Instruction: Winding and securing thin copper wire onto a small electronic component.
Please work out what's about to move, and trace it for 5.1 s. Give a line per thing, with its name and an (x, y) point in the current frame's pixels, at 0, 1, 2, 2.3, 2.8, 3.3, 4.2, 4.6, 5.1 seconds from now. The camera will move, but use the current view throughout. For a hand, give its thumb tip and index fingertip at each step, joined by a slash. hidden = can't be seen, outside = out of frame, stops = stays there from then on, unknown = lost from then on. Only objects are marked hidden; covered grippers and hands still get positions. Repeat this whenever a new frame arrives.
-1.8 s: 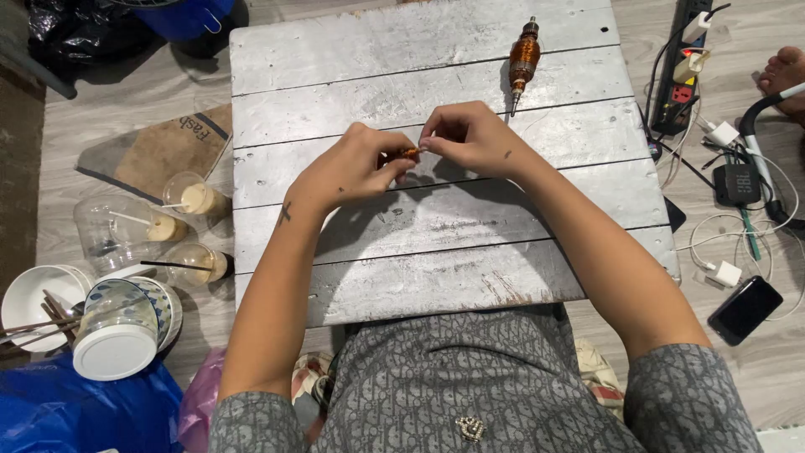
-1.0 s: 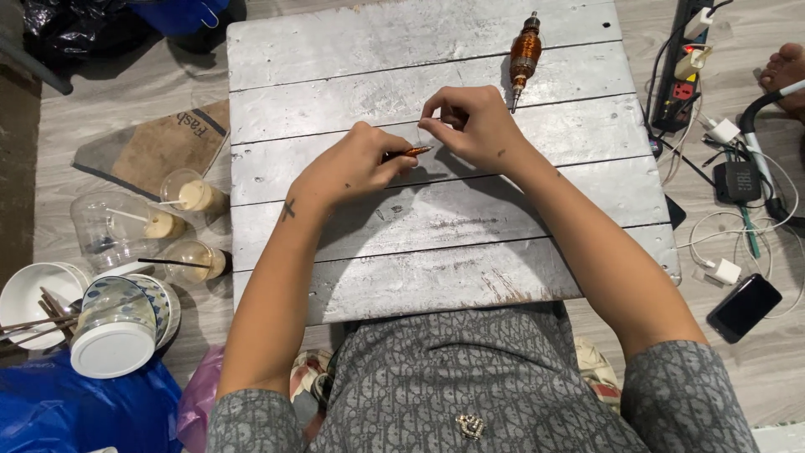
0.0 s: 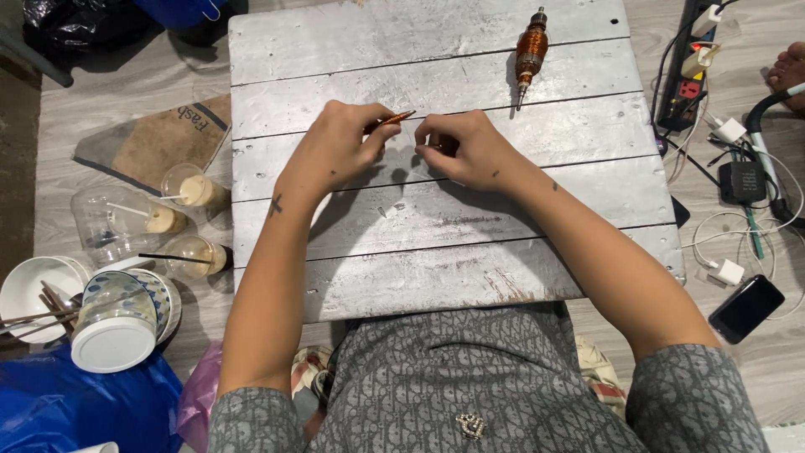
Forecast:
thin copper-wound rod: (390, 120) (398, 135) (400, 125) (408, 158) (408, 146) (397, 132) (406, 121) (420, 139) (421, 133)
left hand: (398, 129)/(396, 124) (400, 143)/(393, 145) (402, 134)/(398, 141) (408, 166)/(410, 165) (406, 155)/(408, 158) (398, 141)/(393, 148) (410, 128)/(409, 127) (418, 148)/(417, 145) (422, 141)/(421, 138)
right hand: (420, 152)/(423, 145) (417, 149)/(424, 140) (424, 149)/(427, 143) (424, 131)/(431, 126) (424, 142)/(424, 136) (422, 147)/(425, 141) (431, 130)/(433, 125) (437, 129)/(441, 124) (440, 122)/(445, 117)

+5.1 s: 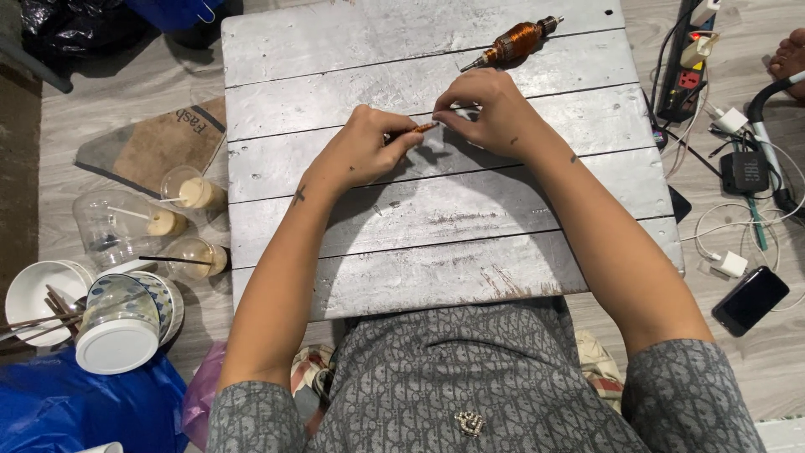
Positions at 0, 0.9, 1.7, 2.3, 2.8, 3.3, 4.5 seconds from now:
thin copper-wound rod: (419, 128) (414, 138) (401, 140) (406, 143) (403, 122) (405, 128) (417, 136)
motor armature spool of copper wire: (516, 43) (509, 56) (499, 60) (502, 59) (502, 59) (502, 59) (495, 60)
left hand: (419, 137)/(419, 133) (411, 146)/(411, 146) (396, 149)/(398, 150) (403, 151)/(404, 154) (403, 131)/(401, 135) (404, 135)/(400, 138) (417, 144)/(418, 140)
right hand: (438, 117)/(442, 112) (428, 124)/(432, 119) (416, 133)/(422, 129) (420, 133)/(423, 130) (423, 127)/(425, 122) (423, 133)/(425, 129) (434, 122)/(438, 117)

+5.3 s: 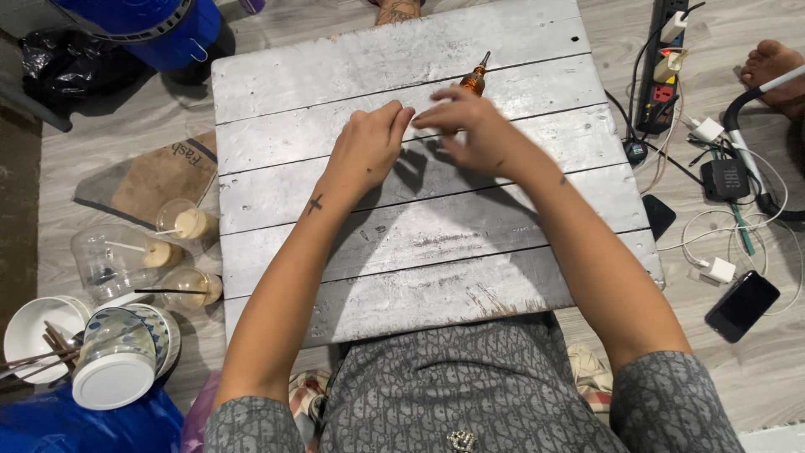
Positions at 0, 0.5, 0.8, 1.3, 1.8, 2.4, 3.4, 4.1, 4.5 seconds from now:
thin copper-wound rod: (351, 171) (325, 175) (323, 171) (308, 165) hidden hidden (320, 165) (267, 170) (245, 173)
motor armature spool of copper wire: (470, 86) (473, 96) (475, 92) (471, 99) (458, 114) (448, 131) (454, 98) (457, 104) (468, 79)
left hand: (410, 110)/(398, 127) (417, 114)/(400, 123) (411, 112)/(392, 121) (390, 92)/(372, 104) (380, 78)/(363, 94) (385, 64)/(365, 82) (437, 122)/(416, 119) (401, 125)/(388, 137) (342, 149)/(340, 144)
right hand: (438, 138)/(413, 125) (485, 102)/(460, 80) (489, 104)/(469, 75) (483, 114)/(466, 85) (474, 131)/(455, 93) (463, 145)/(442, 113) (473, 120)/(464, 74) (472, 123)/(463, 78) (477, 106)/(469, 59)

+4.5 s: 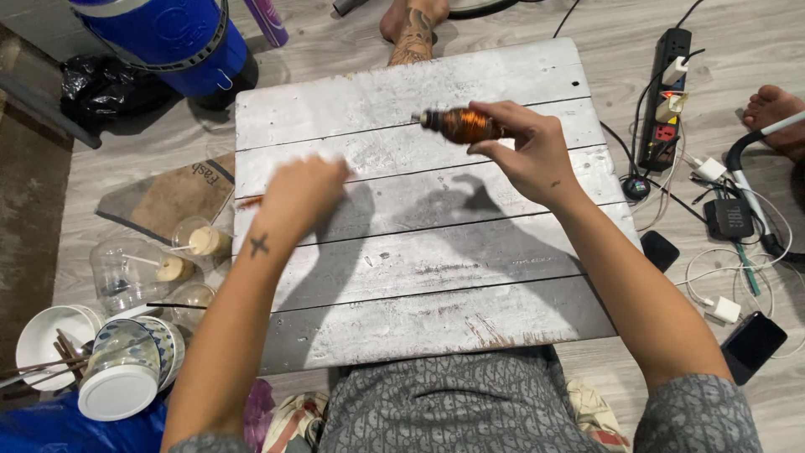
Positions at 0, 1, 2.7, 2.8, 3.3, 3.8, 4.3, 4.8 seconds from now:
thin copper-wound rod: (252, 201) hidden hidden hidden hidden (398, 188) (405, 188) (416, 204)
motor armature spool of copper wire: (464, 125) (517, 165) (540, 117) (538, 119) (519, 122) (527, 121) stops
left hand: (345, 182)/(344, 177) (201, 88)/(198, 103) unknown
right hand: (473, 149)/(467, 106) (544, 160)/(524, 144) (546, 131)/(539, 96) (546, 132)/(540, 97) (499, 136)/(493, 88) (422, 198)/(422, 196) (418, 205)/(419, 196) (430, 178)/(436, 175)

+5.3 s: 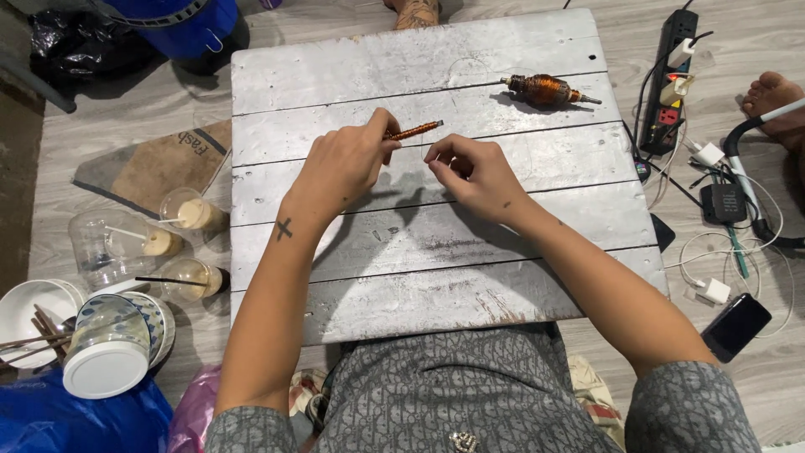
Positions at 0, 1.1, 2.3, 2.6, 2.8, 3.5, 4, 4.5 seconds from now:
thin copper-wound rod: (410, 132) (426, 186) (418, 140) (417, 188) (408, 145) (429, 196) (430, 187) (430, 179)
left hand: (396, 144)/(391, 134) (397, 186)/(398, 160) (387, 160)/(380, 127) (390, 191)/(394, 164) (379, 162)/(372, 132) (394, 196)/(398, 165) (395, 192)/(399, 167) (394, 186)/(395, 153)
right hand: (431, 168)/(431, 165) (426, 164)/(429, 156) (420, 197)/(420, 200) (421, 177)/(423, 169) (415, 193)/(419, 192) (417, 174)/(417, 165) (414, 191)/(412, 181) (423, 174)/(421, 172)

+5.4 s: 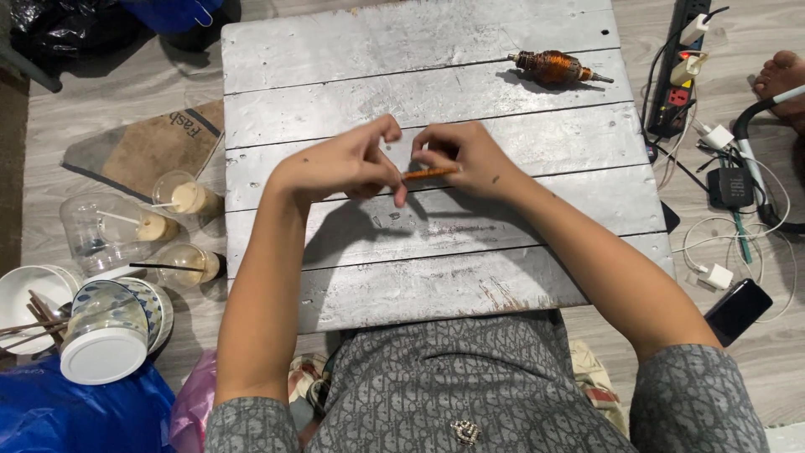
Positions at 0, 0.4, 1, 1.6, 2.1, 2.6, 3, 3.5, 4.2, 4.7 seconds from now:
thin copper-wound rod: (425, 174) (423, 148) (428, 185) (430, 165) (418, 144) (435, 185) (412, 140) (433, 178) (419, 153) (405, 121)
left hand: (389, 178)/(396, 143) (391, 162)/(394, 134) (400, 184)/(405, 159) (391, 172)/(397, 140) (385, 159)/(388, 129) (402, 185)/(407, 158) (383, 153)/(382, 126) (399, 179)/(404, 151) (381, 164)/(386, 132) (376, 136)/(372, 108)
right hand: (419, 157)/(418, 153) (416, 188)/(420, 181) (416, 161)/(422, 155) (415, 162)/(414, 164) (416, 184)/(416, 178) (417, 150)/(417, 145) (411, 178)/(413, 172) (418, 146)/(420, 139) (419, 168)/(411, 159) (411, 174)/(412, 167)

